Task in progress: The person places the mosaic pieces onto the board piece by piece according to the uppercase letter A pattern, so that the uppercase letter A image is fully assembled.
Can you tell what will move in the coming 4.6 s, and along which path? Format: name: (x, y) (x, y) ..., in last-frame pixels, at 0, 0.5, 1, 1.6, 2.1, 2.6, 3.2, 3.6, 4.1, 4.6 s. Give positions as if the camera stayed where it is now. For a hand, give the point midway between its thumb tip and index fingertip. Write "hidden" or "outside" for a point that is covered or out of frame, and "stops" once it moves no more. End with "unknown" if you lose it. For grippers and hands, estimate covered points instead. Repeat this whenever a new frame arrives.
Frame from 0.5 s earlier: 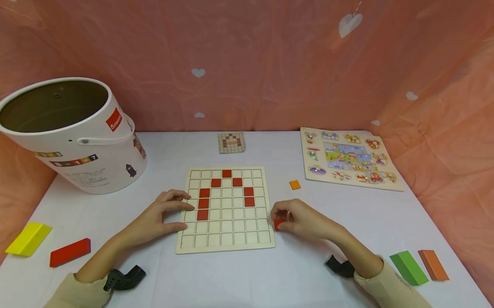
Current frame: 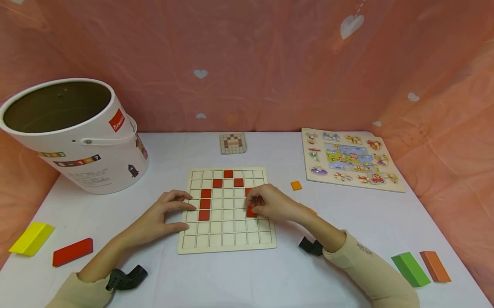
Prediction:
orange square mosaic tile: (296, 186) (296, 186) (297, 186) (297, 187) (297, 189) (244, 189) (217, 203) stops
right hand: (247, 210) (245, 212) (268, 194) (290, 188) (290, 191) (241, 187) (212, 201) (215, 219) (248, 207) (294, 208)

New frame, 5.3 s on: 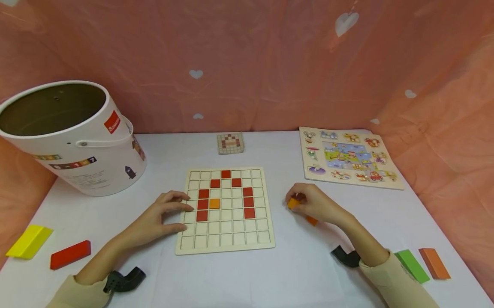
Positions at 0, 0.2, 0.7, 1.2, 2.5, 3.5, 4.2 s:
orange square mosaic tile: (293, 204) (269, 194) (228, 202) stops
orange square mosaic tile: (312, 220) (312, 220) hidden hidden (311, 218) (292, 209) (237, 202)
right hand: (285, 206) (264, 196) (223, 201) (221, 200) (302, 218) (285, 210) (231, 201)

